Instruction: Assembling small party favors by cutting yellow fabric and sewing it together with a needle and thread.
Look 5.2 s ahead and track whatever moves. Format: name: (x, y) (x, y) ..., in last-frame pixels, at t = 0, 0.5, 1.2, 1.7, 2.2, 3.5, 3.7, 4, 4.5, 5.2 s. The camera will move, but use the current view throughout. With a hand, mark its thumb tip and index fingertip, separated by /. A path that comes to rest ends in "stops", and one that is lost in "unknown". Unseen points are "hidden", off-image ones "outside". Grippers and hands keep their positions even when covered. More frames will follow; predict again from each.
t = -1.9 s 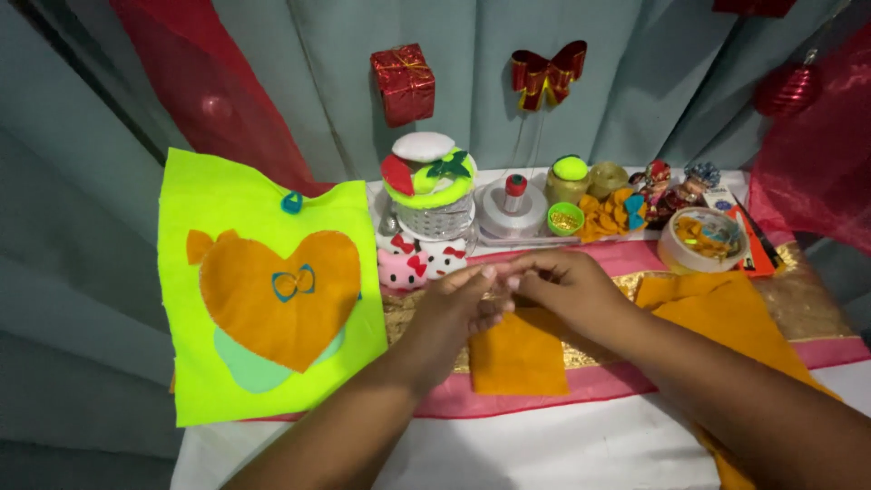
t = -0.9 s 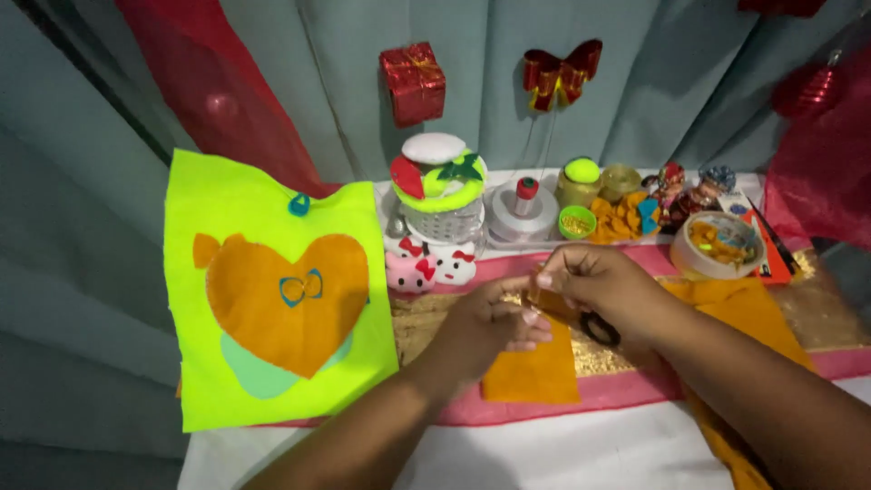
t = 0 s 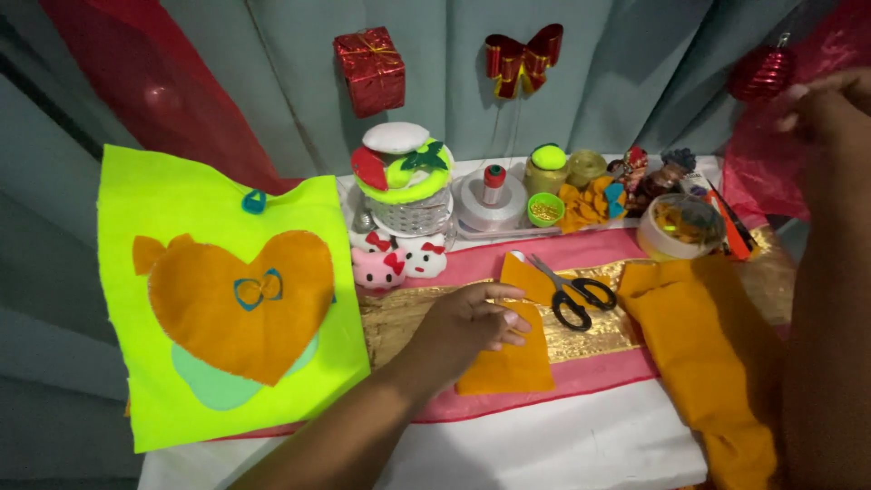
small white thread spool: (516, 255) (516, 255) (516, 255) (522, 249) (529, 244) (506, 284) (501, 294) (518, 285) (486, 255) (479, 257)
length of white thread: hidden hidden hidden hidden hidden hidden hidden hidden (552, 225) (583, 216)
left hand: (510, 316)/(523, 298) (509, 317)/(524, 289) (500, 296)/(509, 300) (520, 331)/(527, 335) (487, 283)/(499, 281) (484, 279)/(481, 272) (489, 290)/(490, 280) (494, 288)/(495, 280) (465, 263)/(463, 267) (460, 263)/(458, 263)
right hand: (798, 90)/(807, 94) (790, 116)/(773, 110) (670, 125)/(680, 122) (536, 253)/(517, 258) (550, 260)/(545, 231) (508, 299)/(501, 262) (507, 301)/(500, 282) (534, 264)/(528, 257) (597, 204)/(598, 208) (705, 168)/(711, 159)

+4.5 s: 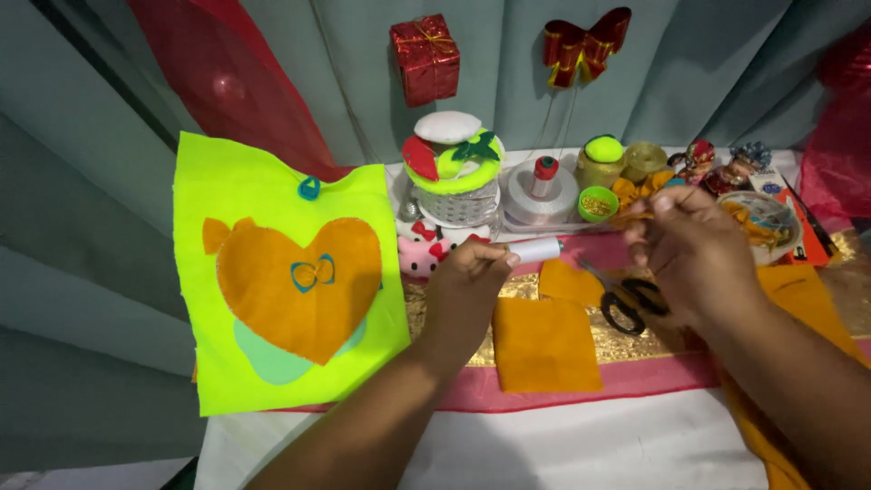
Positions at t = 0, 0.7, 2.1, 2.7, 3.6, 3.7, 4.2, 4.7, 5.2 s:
black-handled scissors: (619, 295) (619, 295) (619, 295) (637, 291) (593, 292) (597, 286) (637, 296) (665, 308) (665, 308)
small white thread spool: (535, 250) (527, 252) (508, 244) stops
length of white thread: (606, 222) (640, 214) (571, 281) (538, 276) (544, 272) (542, 270) (534, 270) (554, 283) (559, 286)
left hand: (512, 257)/(509, 261) (506, 257)/(504, 257) (555, 288)/(557, 283) (531, 270)/(540, 266) (537, 273)/(539, 267) (536, 272)/(536, 266) (535, 260)/(543, 260) (549, 281)/(557, 268) (548, 281)/(562, 275)
right hand: (656, 201)/(658, 206) (783, 165)/(792, 156) (585, 269)/(577, 251) (640, 320)/(650, 307) (586, 306)/(573, 288) (586, 302)/(577, 279) (644, 341)/(648, 306) (544, 320)/(537, 293) (565, 294)/(559, 300)

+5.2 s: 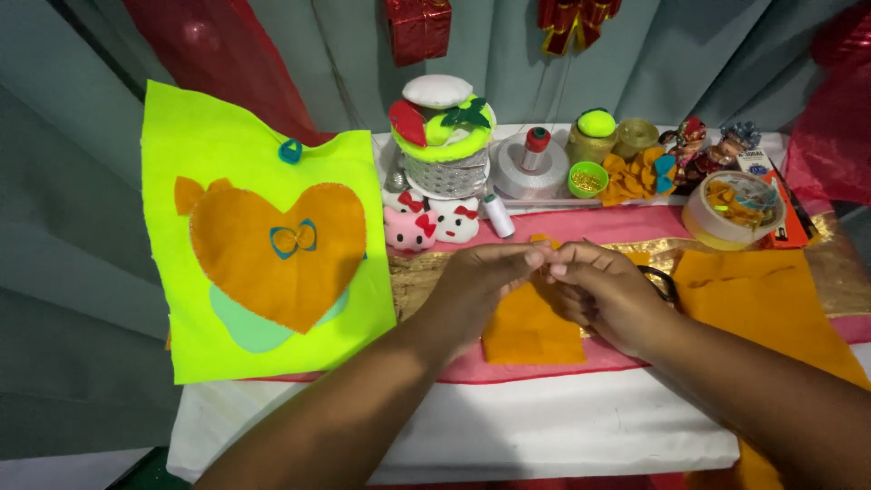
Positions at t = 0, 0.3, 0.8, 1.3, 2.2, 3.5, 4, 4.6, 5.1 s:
length of white thread: (547, 260) (542, 249) (554, 264) (558, 270) stops
left hand: (537, 254)/(550, 249) (520, 239)/(531, 236) (549, 262)/(559, 258) (550, 273)/(554, 265) (553, 282)/(561, 279) (553, 284)/(561, 278) stops
right hand: (552, 269)/(546, 274) (560, 256)/(555, 255) (580, 258)/(581, 262) (579, 260)/(574, 257) (572, 272)/(571, 283) (567, 272)/(568, 277) (571, 268)/(567, 271) stops

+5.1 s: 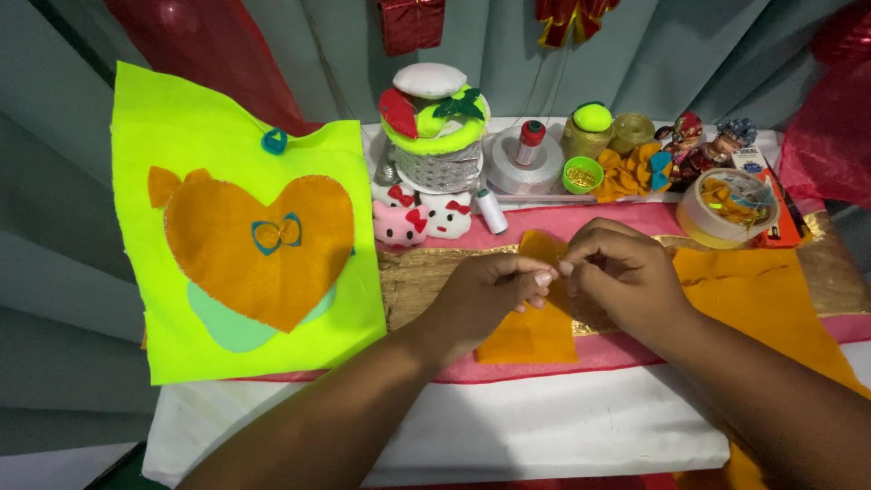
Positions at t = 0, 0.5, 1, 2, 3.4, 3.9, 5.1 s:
length of white thread: (554, 274) (553, 272) (553, 271) (553, 273) (556, 272) (560, 273) (517, 198)
left hand: (544, 276)/(550, 271) (543, 276)/(550, 270) (543, 273)/(550, 270) (547, 274)/(554, 269) (544, 276)/(551, 270) (543, 282)/(551, 274) (428, 183)/(432, 184)
right hand: (569, 263)/(564, 270) (572, 258)/(568, 262) (565, 259)/(563, 260) (565, 259)/(562, 260) (567, 259)/(556, 256) (572, 253)/(565, 256) (600, 221)/(585, 219)

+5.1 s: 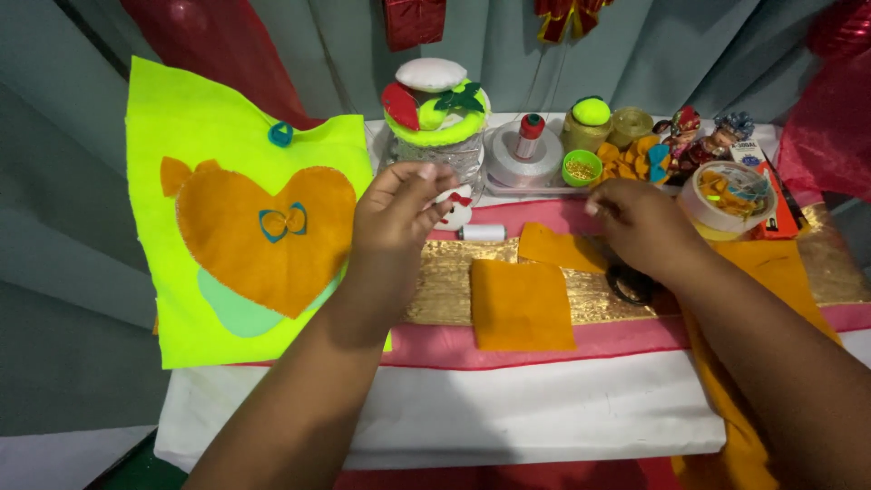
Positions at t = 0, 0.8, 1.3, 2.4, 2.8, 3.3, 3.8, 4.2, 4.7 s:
length of white thread: (517, 189) (538, 185) (544, 242) (593, 178) (605, 171) (637, 159) (640, 162) (566, 241) (565, 243)
left hand: (431, 173)/(435, 174) (378, 155)/(381, 166) (529, 245)/(541, 243) (501, 224)/(511, 243) (502, 224)/(514, 238) (482, 205)/(497, 223) (482, 204)/(493, 218) (475, 209)/(495, 221) (475, 211)/(496, 225)
right hand: (600, 213)/(585, 211) (680, 218)/(671, 205) (557, 244)/(545, 226) (734, 128)/(741, 125) (786, 113)/(790, 114) outside/(860, 98) outside/(845, 103) (636, 193)/(624, 189) (623, 212)/(619, 205)

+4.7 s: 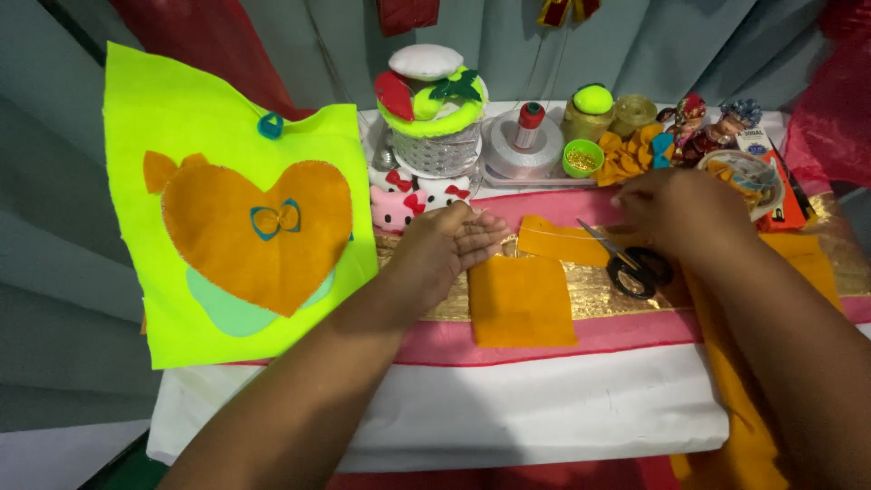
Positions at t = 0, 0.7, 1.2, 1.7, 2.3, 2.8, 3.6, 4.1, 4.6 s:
black-handled scissors: (625, 261) (615, 258) (653, 260) (550, 254) (547, 253) (552, 253) (555, 252) (555, 251) (565, 276)
length of white thread: (565, 235) (551, 234) (546, 236) (500, 232) hidden hidden hidden hidden (520, 240)
left hand: (471, 204)/(493, 218) (477, 206)/(498, 221) (484, 208)/(502, 227) stops
right hand: (624, 204)/(620, 196) (625, 284)/(617, 242) (674, 265)/(635, 261) (574, 275)/(544, 241) (571, 270)/(541, 240) (574, 270)/(544, 243) (578, 266)/(544, 239) (575, 266)/(544, 240) (590, 285)/(548, 267)

